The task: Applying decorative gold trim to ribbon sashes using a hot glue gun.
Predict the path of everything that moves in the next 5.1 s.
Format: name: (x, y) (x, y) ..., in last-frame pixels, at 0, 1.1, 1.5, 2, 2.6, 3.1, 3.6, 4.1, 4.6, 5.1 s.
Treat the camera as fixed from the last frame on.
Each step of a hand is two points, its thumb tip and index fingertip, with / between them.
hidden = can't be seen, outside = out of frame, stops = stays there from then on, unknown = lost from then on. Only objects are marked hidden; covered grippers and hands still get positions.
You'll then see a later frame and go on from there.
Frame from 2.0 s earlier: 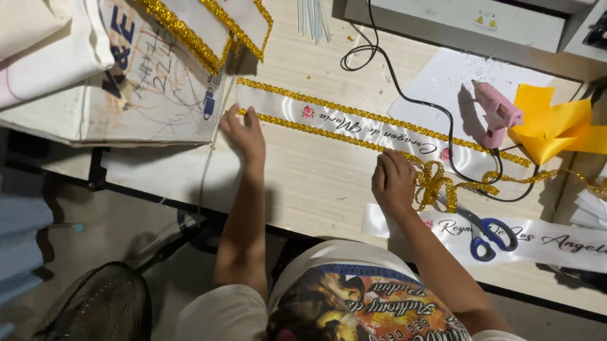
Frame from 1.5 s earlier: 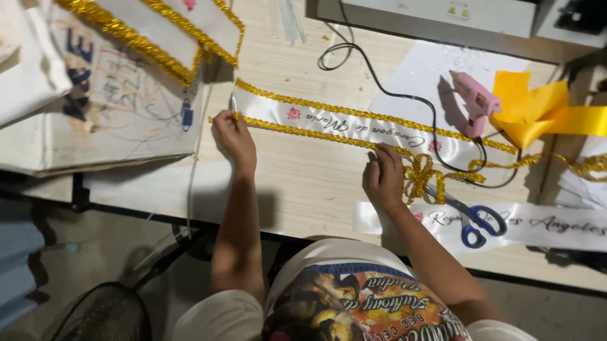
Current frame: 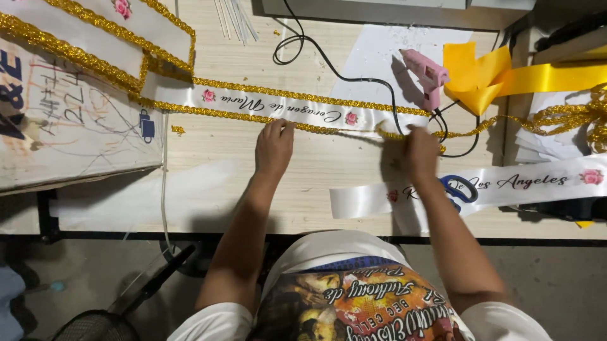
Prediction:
gold braided trim: (394, 135) (337, 150) (390, 164) (362, 145) (360, 147) (347, 168) (336, 170) (330, 168) stops
pink hot glue gun: (428, 74) (428, 74) (428, 74) (428, 74) (425, 74) (422, 68) (475, 49) (329, 109) (316, 110) (314, 110)
left hand: (291, 130)/(291, 124) (283, 121)/(291, 121) (254, 124)/(260, 127) (263, 142)/(241, 131) (319, 154)/(324, 147) (318, 182)/(321, 177) (298, 129)/(294, 123) (291, 125)/(292, 120) stops
right hand: (405, 140)/(406, 126) (375, 152)/(371, 145) (529, 154)/(523, 155) (445, 210)/(450, 197) (418, 90)/(431, 79) (423, 85)/(434, 78) (462, 74)/(478, 47) (339, 118)/(341, 117) (325, 117)/(330, 112) (322, 118)/(328, 113)

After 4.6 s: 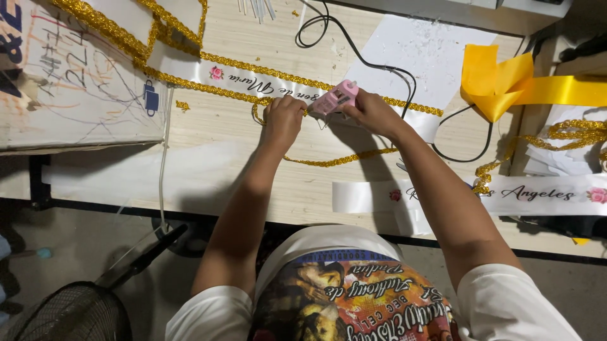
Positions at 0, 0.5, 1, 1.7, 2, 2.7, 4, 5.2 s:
gold braided trim: (337, 161) (336, 160) (337, 160) (336, 161) (337, 161) (338, 160) (345, 161) (324, 164)
pink hot glue gun: (336, 99) (333, 99) (333, 99) (352, 102) (360, 106) (379, 109) (437, 97) (470, 52)
left hand: (301, 111)/(305, 108) (301, 112)/(305, 106) (301, 112)/(305, 107) (302, 110)/(305, 106) (303, 110)/(305, 106) (303, 110)/(306, 106) (303, 113)/(307, 108) (295, 140)/(294, 131)
right hand: (341, 108)/(346, 103) (338, 108)/(343, 104) (338, 108)/(344, 104) (359, 111)/(364, 110) (367, 116)/(373, 115) (385, 119)/(388, 118) (444, 108)/(439, 97) (329, 136)/(322, 131)

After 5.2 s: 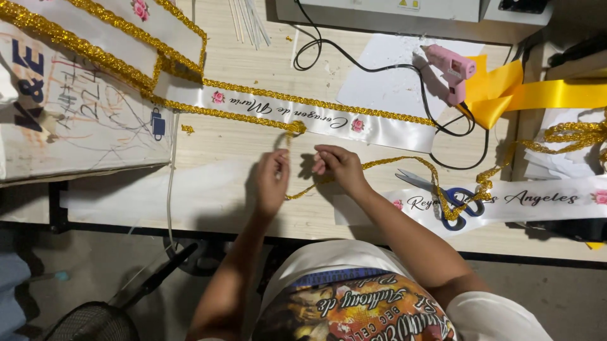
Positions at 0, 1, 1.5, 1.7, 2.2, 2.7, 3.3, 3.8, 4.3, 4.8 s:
gold braided trim: (318, 183) (343, 155) (370, 145) (371, 145) (370, 145) (370, 145) (370, 144) (367, 142) (372, 143) (374, 146)
left hand: (288, 161)/(287, 153) (302, 144)/(305, 130) (304, 144)/(307, 131) (311, 148)/(315, 132) (314, 150)/(316, 132) (320, 154)/(321, 131) stops
right hand: (322, 155)/(315, 150) (350, 153)/(349, 154) (373, 142)/(375, 144) (374, 140)/(377, 143) (373, 141)/(378, 145) (373, 140)/(379, 144) (370, 139)/(378, 141) (370, 150)/(368, 139) (379, 152)/(381, 139) (334, 158)/(330, 138)

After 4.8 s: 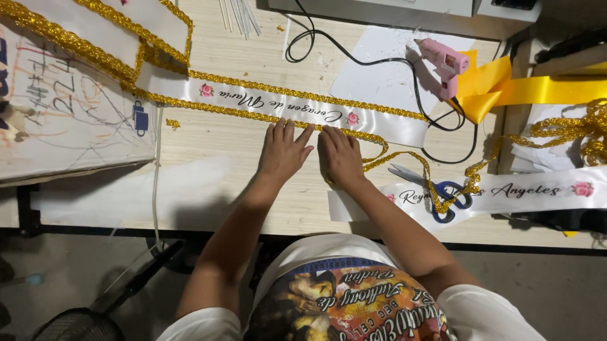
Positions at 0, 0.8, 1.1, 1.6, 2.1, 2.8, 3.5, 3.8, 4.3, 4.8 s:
gold braided trim: (368, 138) (371, 137) (373, 138) (373, 138) (374, 136) (374, 134) (381, 136) (382, 137) (382, 137) (390, 140)
left hand: (311, 147)/(311, 124) (312, 145)/(310, 124) (310, 145)/(309, 124) (308, 144)/(310, 124) (300, 141)/(297, 124) stops
right hand: (328, 151)/(324, 131) (348, 159)/(343, 137) (352, 159)/(348, 138) (355, 157)/(355, 138) (363, 149)/(363, 133) (309, 147)/(306, 129) (356, 151)/(356, 135) (354, 151)/(356, 136) (354, 156)/(356, 136) (400, 141)/(403, 137)

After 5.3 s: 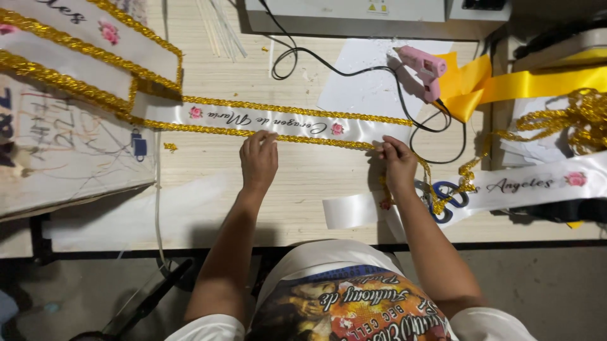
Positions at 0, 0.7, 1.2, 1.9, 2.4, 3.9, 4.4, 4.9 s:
white "Corazon de Maria" ribbon sash: (275, 122) (281, 116) (281, 116) (281, 116) (281, 116) (257, 111) stops
gold braided trim: (372, 147) (384, 151) (379, 147) (378, 151) (378, 149) (352, 188) (348, 168) (341, 180)
left hand: (275, 145)/(275, 135) (239, 125)/(239, 124) (345, 150)/(349, 136) (350, 126)/(346, 107) (339, 150)/(346, 141) (337, 142)/(333, 133) (288, 132)/(286, 135) (327, 140)/(321, 131)
right hand: (385, 144)/(382, 138) (403, 151)/(400, 143) (375, 154)/(367, 149) (365, 166)/(367, 165) (380, 154)/(388, 149) (331, 194)/(325, 179) (402, 187)/(399, 181) (302, 219)/(298, 207)

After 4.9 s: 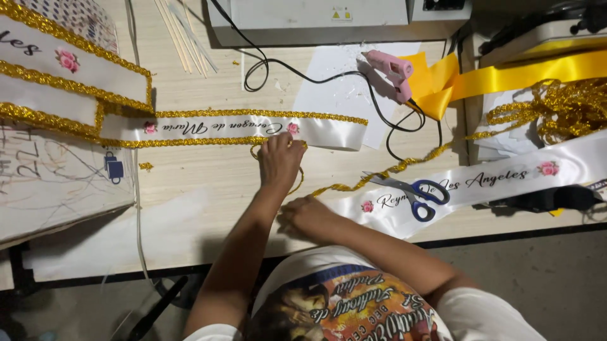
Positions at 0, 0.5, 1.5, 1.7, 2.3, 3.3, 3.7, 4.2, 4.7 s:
gold braided trim: (322, 190) (353, 162) (330, 195) (327, 197) (333, 163) stops
pink hot glue gun: (392, 70) (392, 70) (387, 66) (366, 82) (356, 109) (322, 128) (321, 128) (325, 128) (336, 129)
left hand: (305, 152)/(298, 144) (301, 154)/(301, 148) (312, 196)/(311, 194) (308, 199)/(310, 191) (297, 152)/(303, 147) (297, 147)/(297, 146) stops
right hand: (287, 233)/(282, 221) (312, 155)/(308, 140) (391, 82)/(398, 67) (376, 92)/(376, 80) (364, 121)/(360, 114) (330, 134)/(340, 131) (329, 134)/(337, 129) (332, 134)/(342, 131) (344, 135)/(348, 127)

